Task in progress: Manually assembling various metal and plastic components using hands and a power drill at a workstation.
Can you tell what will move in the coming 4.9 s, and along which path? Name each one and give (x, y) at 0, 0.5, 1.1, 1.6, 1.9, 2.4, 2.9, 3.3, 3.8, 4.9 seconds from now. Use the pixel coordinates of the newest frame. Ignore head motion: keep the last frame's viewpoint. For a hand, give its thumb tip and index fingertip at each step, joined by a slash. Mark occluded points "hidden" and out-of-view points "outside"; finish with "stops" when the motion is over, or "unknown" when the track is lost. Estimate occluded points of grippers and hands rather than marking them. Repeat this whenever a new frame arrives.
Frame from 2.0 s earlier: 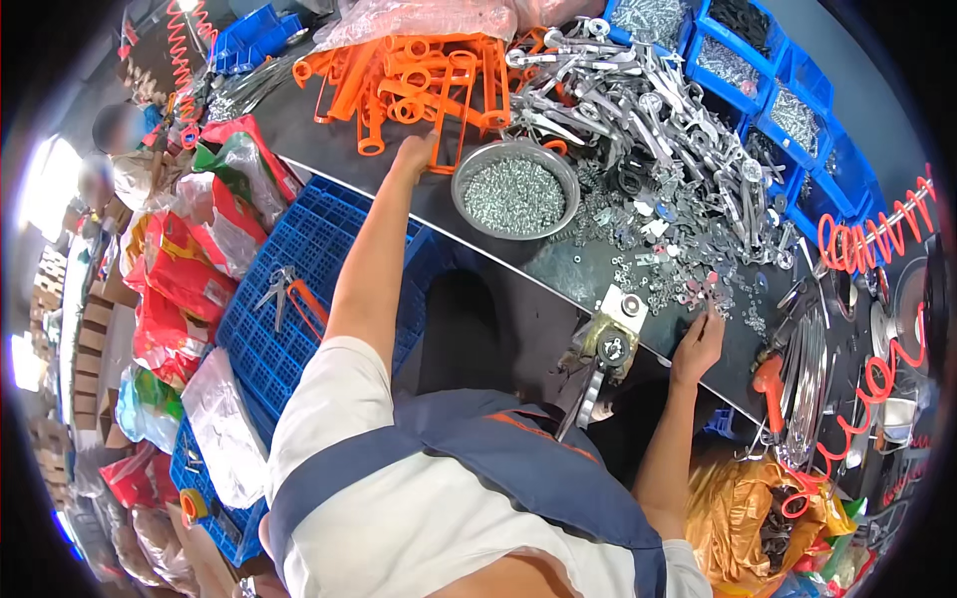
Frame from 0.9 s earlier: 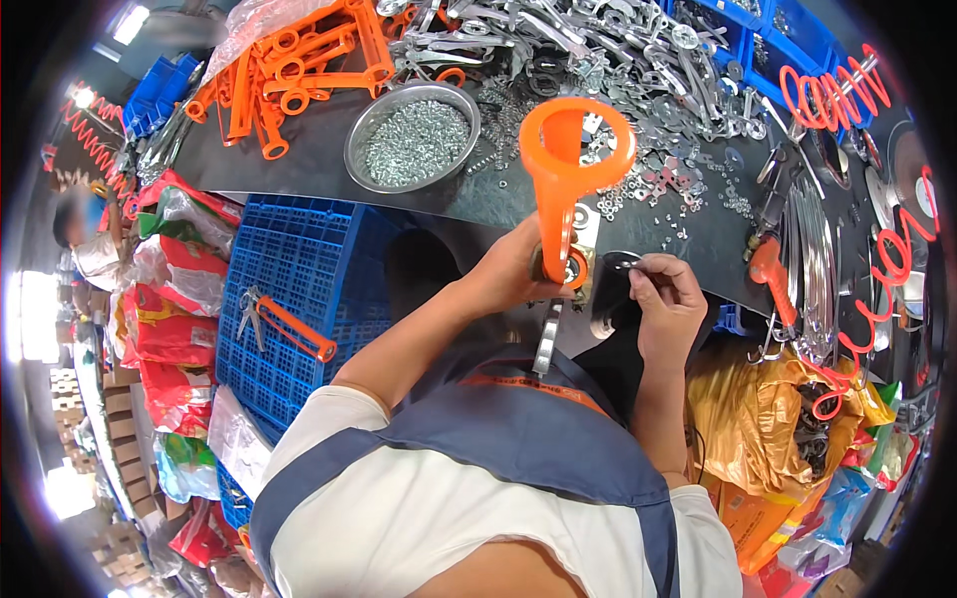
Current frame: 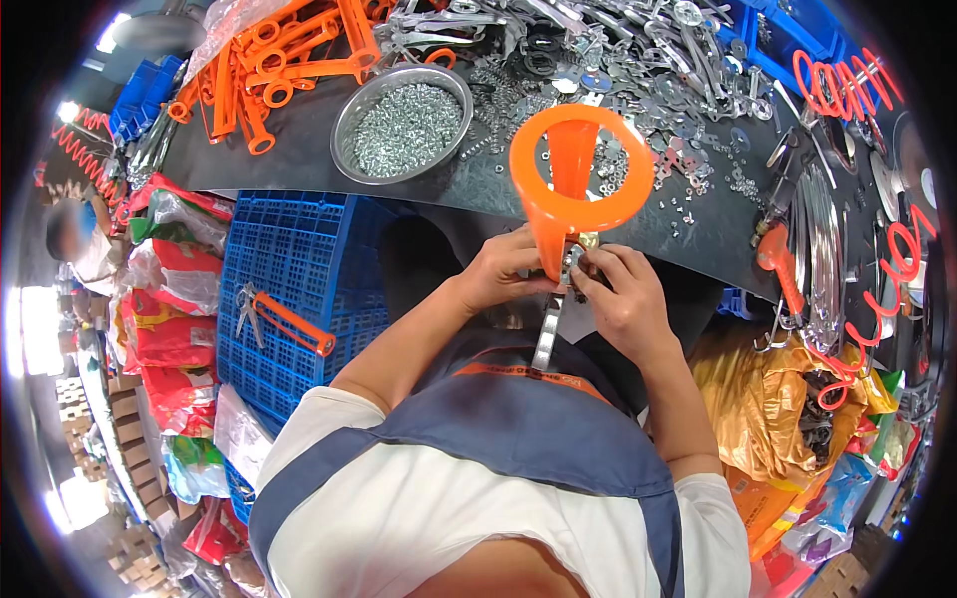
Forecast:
orange caulking gun frame: (570, 194) (562, 191) (526, 163) (526, 163) (526, 163) (526, 163) (526, 163) (526, 163) (594, 194) (603, 192)
orange pneumatic drill: (776, 253) (776, 253) (775, 249) (848, 286) (733, 331) (690, 346) (672, 343) (688, 350) (671, 287) (685, 293)
left hand: (556, 294)/(560, 265) (545, 288)/(549, 247) (436, 138)/(433, 124) (365, 92)/(373, 82) (363, 107)/(373, 94) (487, 275)/(497, 271) (520, 279)/(530, 284) (527, 286)/(538, 289) (570, 294)/(583, 277) (568, 290)/(573, 281)
right hand: (590, 290)/(583, 269) (595, 289)/(584, 266) (781, 262)/(784, 246) (825, 311)/(808, 266) (711, 374)/(689, 316) (669, 395)/(650, 349) (645, 382)/(632, 339) (655, 379)/(651, 341) (659, 327)/(651, 289) (641, 277)/(637, 275)

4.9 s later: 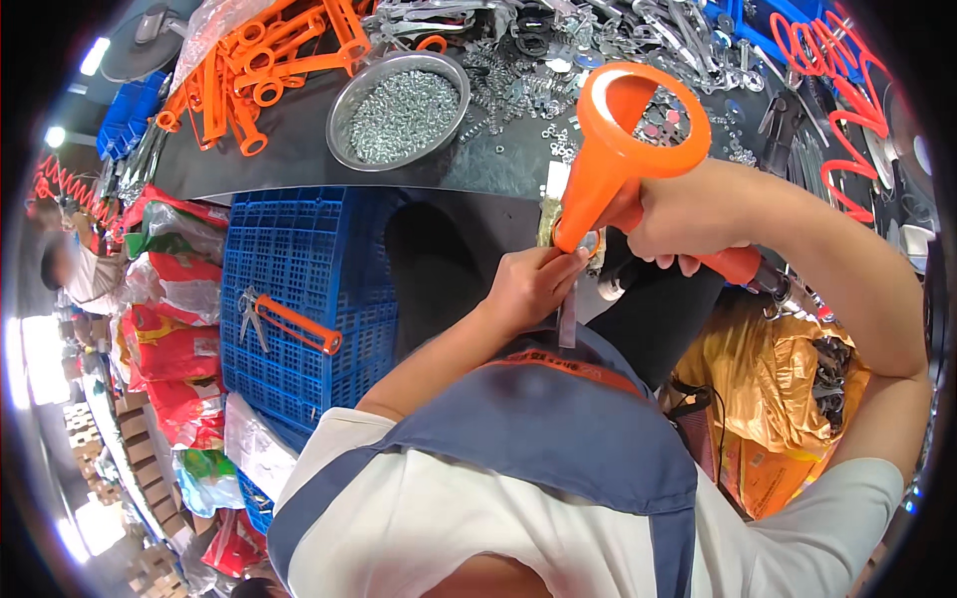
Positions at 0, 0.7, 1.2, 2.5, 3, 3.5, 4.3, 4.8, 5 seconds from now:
orange caulking gun frame: (610, 161) (609, 156) (609, 156) (624, 163) (632, 189) (622, 162) (615, 158) (587, 152) (383, 137)
orange pneumatic drill: (703, 251) (728, 316) (705, 321) (670, 258) (672, 244) (756, 224) (807, 236) stops
silver caulking gun handle: (568, 315) (564, 308) (564, 308) (566, 317) (568, 329) (562, 309) (561, 305) (517, 305) (483, 323)
small round metal plate with holes: (589, 242) (583, 241) (583, 241) hidden hidden hidden (586, 237) (556, 237) (541, 238)
left hand: (577, 268)/(582, 258) (494, 248)/(505, 243) (529, 261)/(541, 272) (578, 270)/(557, 215) (592, 266)/(572, 234) (568, 270)/(543, 192) (597, 288)/(623, 189) (597, 233)/(583, 192) (463, 289)/(519, 206)
right hand: (655, 243)/(649, 242) (709, 364)/(698, 310) (672, 372)/(663, 327) (673, 307)/(657, 262) (657, 257)/(657, 260) (757, 292)/(735, 246) (584, 285)/(574, 283) (542, 276)/(527, 278) (565, 300)/(585, 281)

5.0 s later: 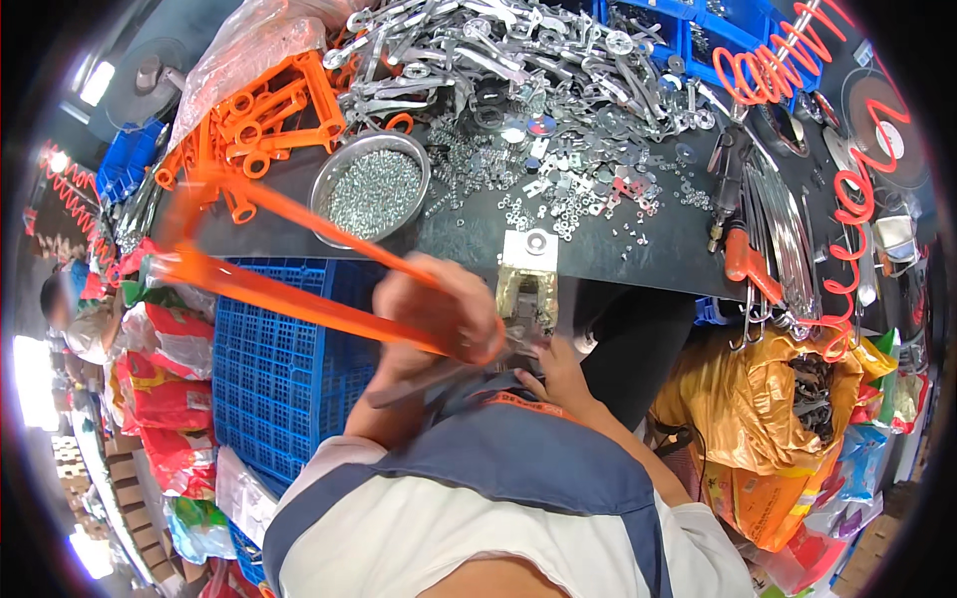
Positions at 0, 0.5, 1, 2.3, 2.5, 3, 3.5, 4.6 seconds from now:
orange caulking gun frame: (307, 277) (269, 268) (544, 187) (541, 201) (526, 206) (512, 215) (510, 223) (546, 204)
black pneumatic driver: (728, 176) (728, 176) (728, 176) (724, 171) (723, 170) (737, 143) (697, 155) outside
silver caulking gun handle: (431, 383) (401, 378) (479, 354) (479, 351) (479, 357) (498, 359) (495, 358) (477, 350)
small round metal plate with holes: (483, 306) (430, 314) hidden hidden hidden hidden hidden hidden
left hand: (410, 356)/(454, 282) (303, 317)/(387, 230) (555, 289)/(548, 254) (557, 289)/(546, 251) (550, 288)/(540, 256) (552, 285)/(531, 253) (546, 294)/(536, 241) (553, 279)/(549, 254)
right hand: (528, 356)/(546, 337) (550, 278)/(553, 272) (593, 205)/(586, 193) (696, 138)/(705, 114) (719, 184)/(739, 170) (705, 156)/(723, 141) (660, 153)/(672, 139) (501, 47)/(514, 0)

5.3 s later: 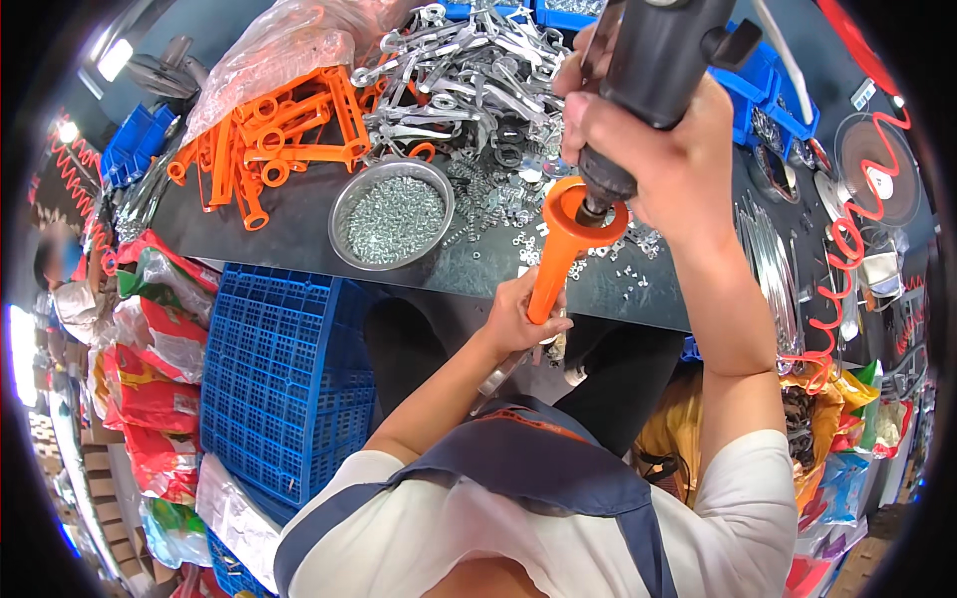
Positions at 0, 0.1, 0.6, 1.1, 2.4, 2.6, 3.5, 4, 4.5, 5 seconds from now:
orange caulking gun frame: (562, 250) (561, 249) (557, 237) (360, 272) (300, 429) stops
black pneumatic driver: (650, 78) (645, 81) (770, 103) hidden (722, 224) stops
silver caulking gun handle: (501, 372) (501, 372) (501, 374) (448, 399) (249, 432) stops
left hand: (568, 324)/(563, 285) (568, 325)/(562, 285) (567, 318)/(559, 284) (358, 284)/(426, 261) (305, 334)/(298, 326) (392, 304)/(389, 304) (571, 329)/(573, 323) (567, 320)/(570, 313) (577, 325)/(575, 316) (582, 328)/(581, 322)
right hand: (579, 99)/(588, 53) (572, 109)/(581, 63) (741, 50)/(729, 52) (650, 248)/(675, 221) (664, 252)/(666, 249) (648, 245)/(652, 244) (689, 324)/(685, 318) (540, 424)/(535, 419) (564, 437)/(570, 439) (589, 413)/(588, 404)

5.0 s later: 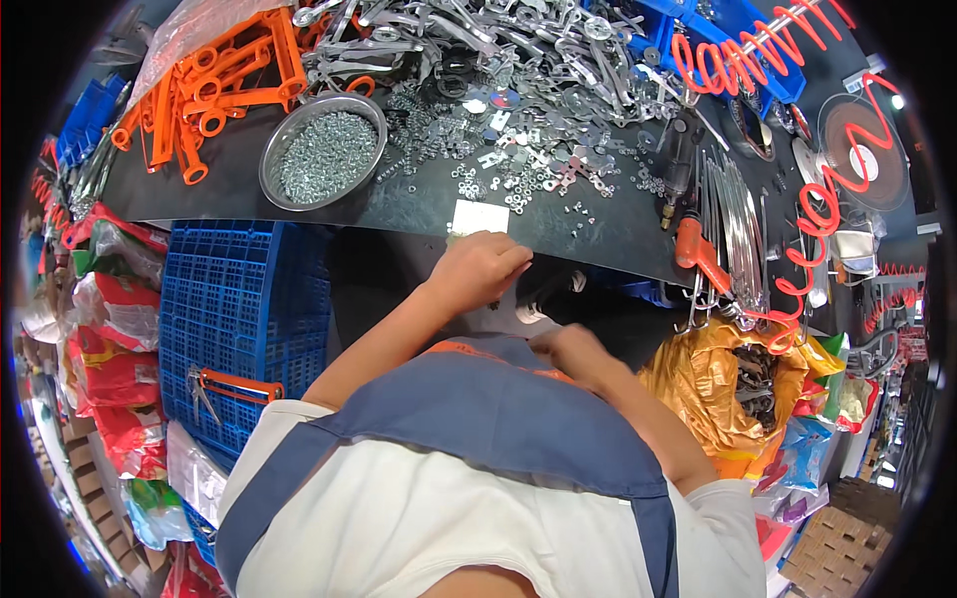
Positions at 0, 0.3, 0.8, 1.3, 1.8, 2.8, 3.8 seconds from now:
handful of small screws: (577, 224) (577, 224) (568, 199) (566, 216) (549, 259) (530, 299) (517, 303)
left hand: (525, 266)/(523, 260) (519, 268)/(522, 259) (537, 293)/(534, 286) (543, 307)/(541, 298) (534, 258)/(560, 258) (524, 239)/(589, 260) (543, 277)/(550, 290)
right hand: (535, 356)/(535, 347) (581, 242)/(605, 223) (551, 205)/(570, 193) (559, 214)/(568, 209) (553, 255)/(557, 245) (558, 306)/(561, 291) (563, 288)/(559, 285)

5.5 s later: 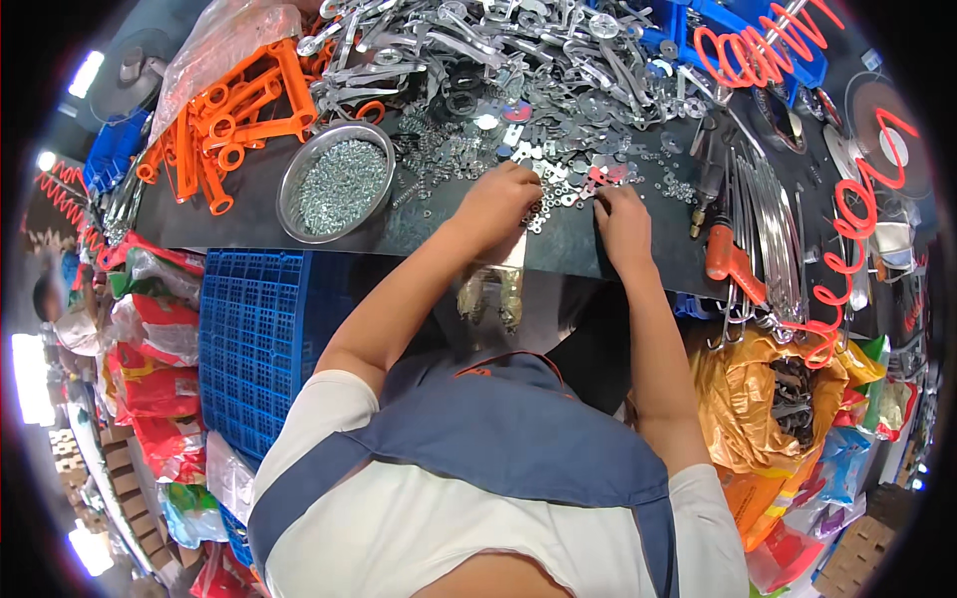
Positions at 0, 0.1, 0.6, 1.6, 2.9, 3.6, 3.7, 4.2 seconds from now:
left hand: (526, 205)/(537, 195) (508, 195)/(520, 185) (512, 218)/(519, 209) (518, 209)/(514, 201) (493, 183)/(518, 191) (480, 209)/(493, 190) (508, 220)/(521, 198) (469, 205)/(484, 193)
right hand: (599, 204)/(602, 197) (602, 206)/(607, 200) (552, 227)/(551, 213) (555, 230)/(559, 218) (512, 219)/(520, 202) (584, 217)/(586, 211) (588, 205)/(591, 197) (600, 186)/(605, 173)

